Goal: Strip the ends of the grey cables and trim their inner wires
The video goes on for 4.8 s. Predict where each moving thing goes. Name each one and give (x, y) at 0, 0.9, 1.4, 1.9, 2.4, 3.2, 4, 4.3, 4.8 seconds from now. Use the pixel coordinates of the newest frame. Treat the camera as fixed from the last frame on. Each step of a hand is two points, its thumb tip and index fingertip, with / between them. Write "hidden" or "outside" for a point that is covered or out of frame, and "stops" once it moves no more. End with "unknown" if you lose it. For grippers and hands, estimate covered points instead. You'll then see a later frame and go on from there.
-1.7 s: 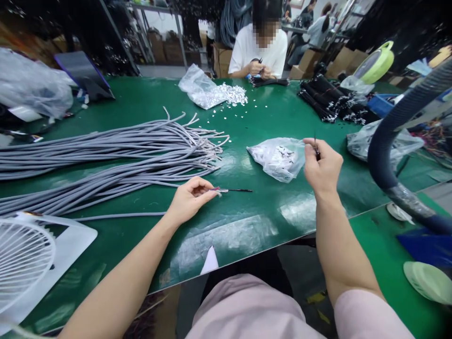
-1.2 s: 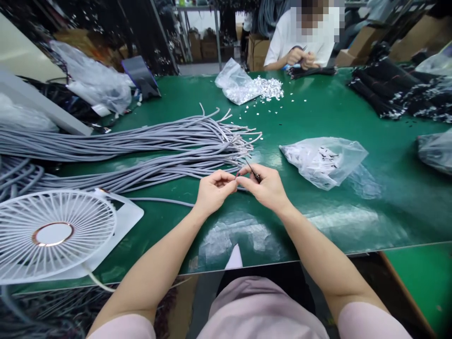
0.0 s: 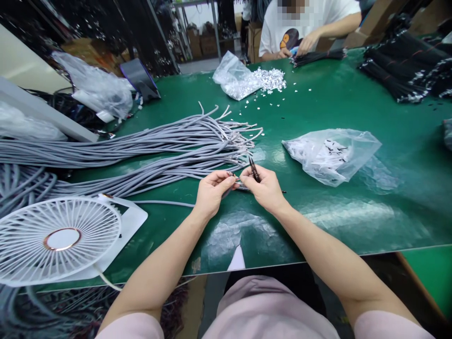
black thread snips: (254, 171) (254, 176) (254, 175) (253, 181) (243, 180) (243, 190) stops
grey cable: (164, 202) (163, 203) (164, 203) (160, 203) (163, 201) (158, 201) stops
left hand: (237, 179)/(230, 178) (236, 188)/(231, 191) (234, 188)/(238, 192) (242, 192)/(240, 184) (233, 190)/(235, 196) (236, 198)/(236, 192) (234, 201)/(237, 196) (228, 189)/(229, 195) (228, 194)/(233, 204)
right hand: (241, 176)/(244, 181) (241, 181)/(242, 185) (241, 181)/(242, 185) (240, 182)/(242, 187) (229, 190)/(236, 191) (241, 196)/(239, 192) stops

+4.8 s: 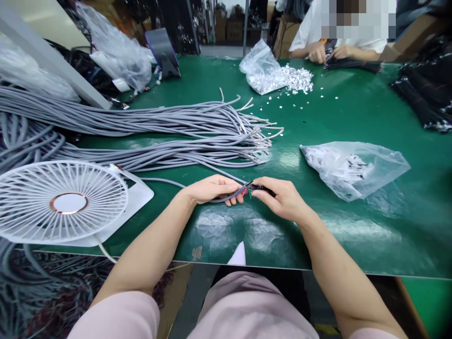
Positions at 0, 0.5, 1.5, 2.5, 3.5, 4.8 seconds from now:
black thread snips: (261, 188) (262, 189) (255, 188) (261, 185) (291, 193) (297, 169)
left hand: (243, 188)/(245, 199) (245, 191)/(243, 198) (245, 178)/(243, 180) (247, 178)/(242, 181) (250, 200)/(252, 195) (250, 233)/(254, 233)
right hand: (254, 193)/(249, 187) (253, 192)/(244, 185) (249, 192)/(243, 190) (260, 187)/(252, 186) (274, 195)/(268, 189) (281, 167)/(281, 170)

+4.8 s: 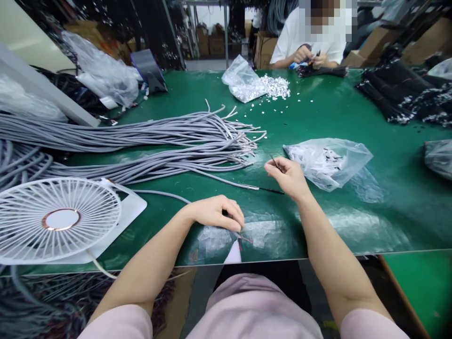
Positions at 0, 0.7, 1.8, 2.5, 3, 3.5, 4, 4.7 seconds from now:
black thread snips: (279, 167) hidden hidden hidden hidden hidden (265, 174) (265, 174)
thin black pick tool: (270, 190) (263, 188) (252, 174) (253, 174) (254, 175) (254, 176) (249, 184) (250, 176)
grey cable: (208, 175) (207, 173) (191, 173) stops
left hand: (241, 229)/(245, 229) (245, 188)/(242, 186) (234, 174)/(236, 171) (235, 177)/(238, 171) (237, 178)/(239, 173) (235, 177)/(239, 173) (237, 177)/(240, 174) (235, 176)/(236, 172)
right hand: (265, 166)/(265, 168) (267, 187)/(261, 185) (258, 179)/(249, 181) (260, 179)/(251, 181) (261, 182)/(250, 183) (262, 182)/(252, 181) (254, 188)/(243, 191) (256, 181)/(247, 183)

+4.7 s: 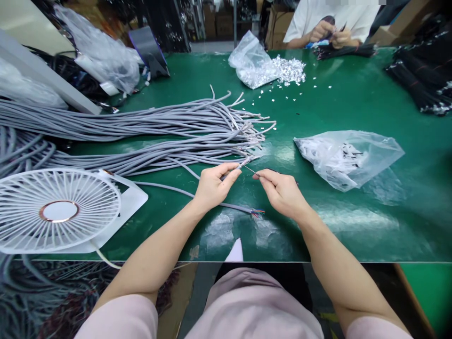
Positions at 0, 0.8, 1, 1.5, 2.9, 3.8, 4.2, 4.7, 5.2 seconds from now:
thin black pick tool: (256, 173) (254, 172) (253, 174) (252, 175) (269, 181) (272, 173) (269, 173) (253, 174) (253, 174)
left hand: (239, 171)/(240, 167) (237, 166)/(241, 170) (236, 164)/(240, 169) (238, 167)/(241, 170) (248, 180)/(245, 178) (242, 173)/(240, 176) (239, 170)/(232, 170) (235, 166)/(235, 175) (237, 169)/(237, 177)
right hand: (262, 178)/(252, 180) (260, 177)/(253, 182) (257, 178)/(250, 183) (257, 179)/(249, 184) (276, 184)/(268, 186) (275, 176)/(264, 178) (271, 176)/(261, 179) (258, 179)/(247, 174) (258, 177)/(246, 173)

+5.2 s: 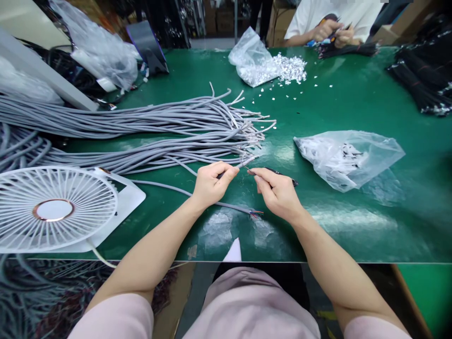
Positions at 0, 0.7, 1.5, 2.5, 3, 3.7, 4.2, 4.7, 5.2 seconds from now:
thin black pick tool: (252, 173) (268, 173) (264, 182) (261, 183) (258, 182) (255, 186) (255, 185) (247, 185) (251, 178)
left hand: (236, 168)/(236, 177) (244, 180)/(249, 173) (246, 184)/(250, 177) (243, 182)/(243, 181) (241, 181)/(252, 177) (240, 179)/(256, 171) (241, 179)/(243, 149) stops
right hand: (257, 177)/(245, 173) (277, 178)/(267, 173) (271, 184)/(262, 181) (259, 185)/(255, 184) (258, 185)/(254, 185) (257, 191)/(252, 194) (257, 188)/(249, 180) (248, 185)/(246, 187) (254, 179)/(249, 177)

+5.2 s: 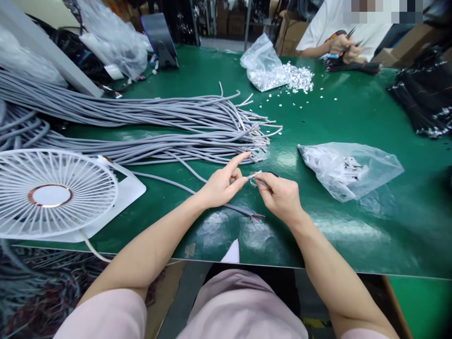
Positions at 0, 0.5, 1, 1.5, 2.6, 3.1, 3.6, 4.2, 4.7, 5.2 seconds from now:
black thread snips: (276, 175) (276, 175) (276, 175) (276, 175) (276, 175) (307, 179) (347, 167) (285, 176) (304, 181) (278, 196)
thin black pick tool: (258, 181) (272, 179) (270, 180) (277, 171) (256, 186) (258, 191) (258, 191) (258, 191) (258, 191) hidden
grey cable: (194, 172) (195, 172) (194, 169) (192, 168) (187, 167) (203, 164) (197, 164) (192, 168) stops
left hand: (247, 180)/(249, 153) (247, 186)/(253, 156) (247, 189)/(254, 162) (248, 175)/(252, 159) (247, 173)/(244, 172) (249, 172)/(249, 172) (249, 172)/(247, 176) (246, 169)/(244, 179) (253, 182)/(247, 192) (252, 197)/(245, 205)
right hand: (260, 182)/(253, 180) (260, 190)/(265, 178) (250, 189)/(252, 192) (257, 169)/(250, 164) (261, 187)/(262, 185) (286, 183)/(282, 174) (280, 175)/(281, 172) (262, 182)/(259, 189) (268, 180)/(264, 176) (262, 195)/(254, 199)

